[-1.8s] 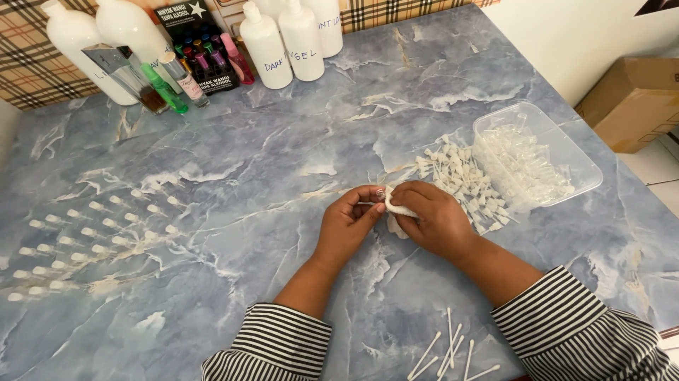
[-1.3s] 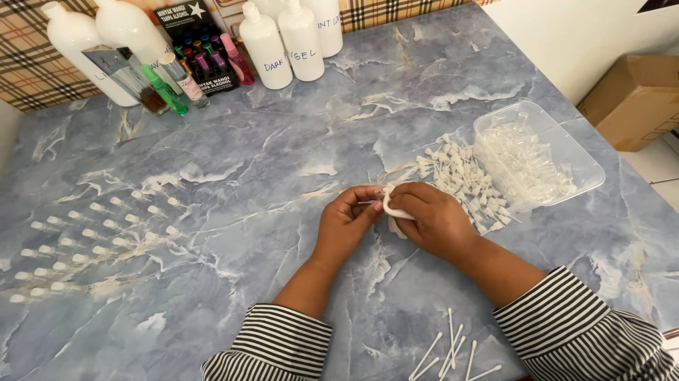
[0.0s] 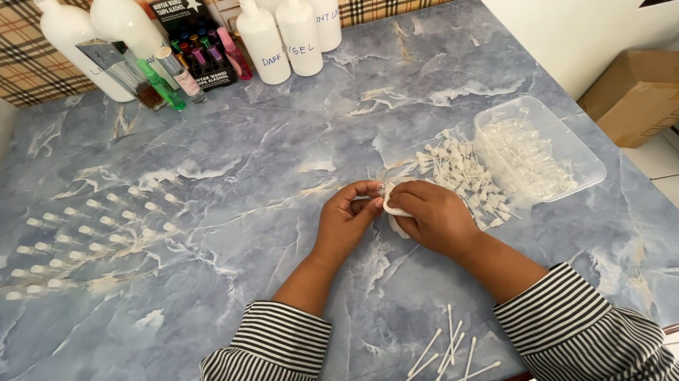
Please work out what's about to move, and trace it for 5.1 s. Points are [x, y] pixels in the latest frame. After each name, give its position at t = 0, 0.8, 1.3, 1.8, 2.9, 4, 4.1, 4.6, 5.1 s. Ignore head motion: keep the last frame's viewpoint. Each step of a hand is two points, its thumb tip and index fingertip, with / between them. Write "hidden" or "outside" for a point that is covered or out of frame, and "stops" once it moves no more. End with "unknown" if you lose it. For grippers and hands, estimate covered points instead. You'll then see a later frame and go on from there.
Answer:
white cloth: [393, 208] [397, 198] [392, 209] [395, 211] [367, 249] [374, 279] stops
small clear vial: [380, 193] [383, 200] [373, 192] [382, 199] [369, 186] [363, 186] [362, 186] [369, 197] [375, 203]
white cotton swab: hidden hidden hidden hidden [389, 213] [401, 179] [403, 177] [396, 192] [392, 202]
left hand: [381, 201]/[377, 185] [391, 208]/[387, 195] [381, 199]/[374, 187] [388, 205]/[387, 191] [372, 193]/[369, 180] [367, 191]/[360, 179] [365, 192]/[360, 180] [378, 203]/[373, 190] [383, 207]/[381, 193]
right hand: [392, 206]/[388, 204] [398, 197]/[395, 198] [394, 205]/[395, 196] [391, 204]/[392, 199] [370, 273]/[363, 261] [417, 181]/[419, 182] [419, 177]/[421, 180] [407, 190]/[409, 194] [403, 198]/[405, 202]

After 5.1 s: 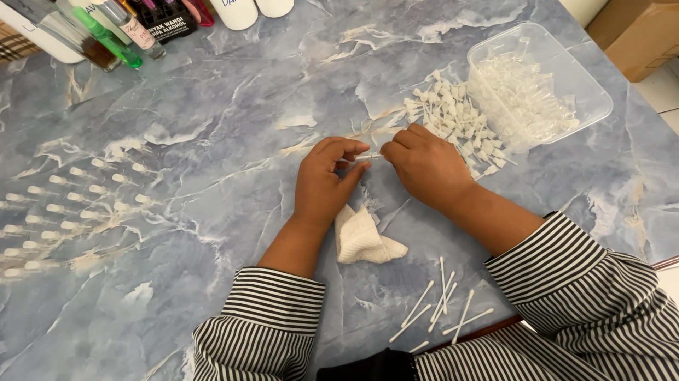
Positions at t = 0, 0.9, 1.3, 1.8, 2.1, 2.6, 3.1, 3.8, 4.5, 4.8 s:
right hand: [390, 150]/[393, 155] [386, 156]/[391, 159] [387, 154]/[395, 161] [390, 158]/[394, 159] [387, 161]/[394, 165] [388, 158]/[394, 163] [386, 154]/[397, 162] [385, 154]/[396, 163] stops

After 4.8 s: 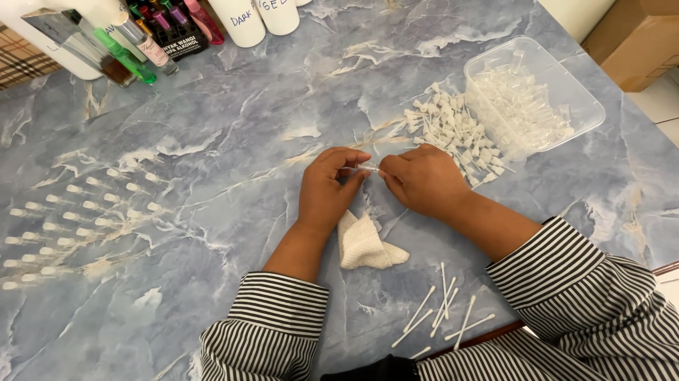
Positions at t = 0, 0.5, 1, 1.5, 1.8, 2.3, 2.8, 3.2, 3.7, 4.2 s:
small clear vial: [361, 167] [360, 165] [360, 164] [361, 164] [361, 165] [362, 165] [361, 165] [361, 166] [351, 151] [355, 154]
white cotton swab: [379, 170] [380, 164] [381, 165] [384, 164] [384, 165] [385, 167] [384, 170] [384, 168] [386, 173] [379, 208]
left hand: [369, 171]/[367, 157] [368, 169]/[366, 155] [367, 169]/[364, 155] [367, 168]/[365, 155] [367, 169]/[365, 154] [368, 169]/[367, 155] [367, 169]/[366, 155] [366, 170]/[367, 155] [353, 158]/[351, 143] [360, 160]/[354, 142]
right hand: [384, 168]/[398, 177] [387, 162]/[397, 169] [387, 162]/[400, 173] [390, 160]/[401, 172] [391, 161]/[402, 175] [390, 164]/[402, 175] [389, 167]/[397, 175] [388, 166]/[398, 174] [387, 170]/[397, 174] [377, 180]/[363, 151]

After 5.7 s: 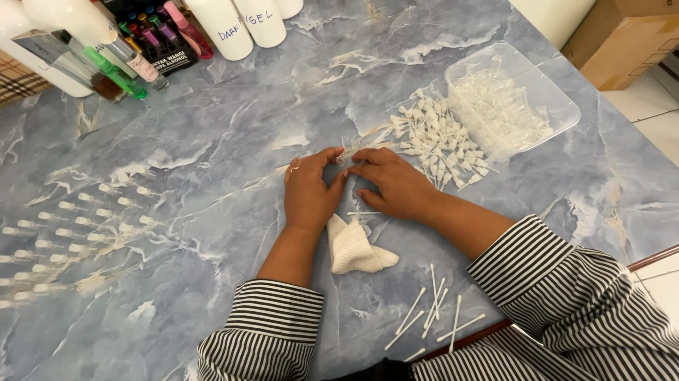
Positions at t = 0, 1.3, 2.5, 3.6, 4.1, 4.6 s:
left hand: [345, 174]/[342, 151] [345, 157]/[304, 119] [411, 163]/[409, 132] [438, 162]/[444, 152] [438, 166]/[445, 158] [437, 142]/[443, 136]
right hand: [359, 190]/[352, 170] [421, 124]/[415, 121] [430, 145]/[432, 127] [476, 167]/[466, 171] [465, 168]/[460, 162] [450, 154]/[448, 136]

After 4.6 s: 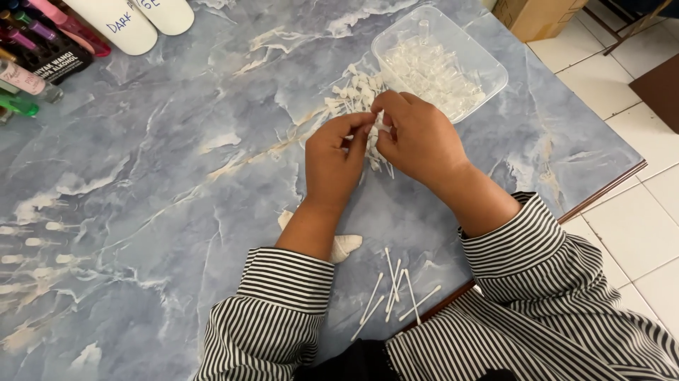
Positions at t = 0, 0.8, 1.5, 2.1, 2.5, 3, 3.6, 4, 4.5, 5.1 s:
white cloth: [342, 246] [342, 246] [342, 246] [342, 246] [342, 246] [342, 246] [342, 246] [342, 246] [342, 246] [279, 311]
white cotton swab: [313, 211] [313, 211] [313, 211] [308, 210] [302, 190] [292, 158] [292, 170] [293, 170] [296, 229] [313, 234]
white spray nozzle with tube: [375, 121] [297, 164] [270, 164] [230, 160] [222, 152] [250, 158] [275, 162] [274, 163] [240, 161] [221, 159]
left hand: [369, 124]/[374, 117] [298, 167]/[300, 158] [270, 167]/[264, 158] [218, 157]/[220, 150] [216, 153]/[212, 145] [245, 159]/[247, 151] [270, 162]/[267, 151] [273, 163]/[268, 151] [234, 161]/[231, 154] [216, 161]/[215, 151]
right hand: [385, 133]/[381, 115] [302, 166]/[285, 145] [283, 172]/[270, 136] [318, 207]/[316, 201] [302, 188]/[306, 181] [303, 155]/[299, 154] [300, 162]/[297, 165] [298, 162]/[295, 165] [296, 227]/[294, 226] [281, 315]/[275, 297]

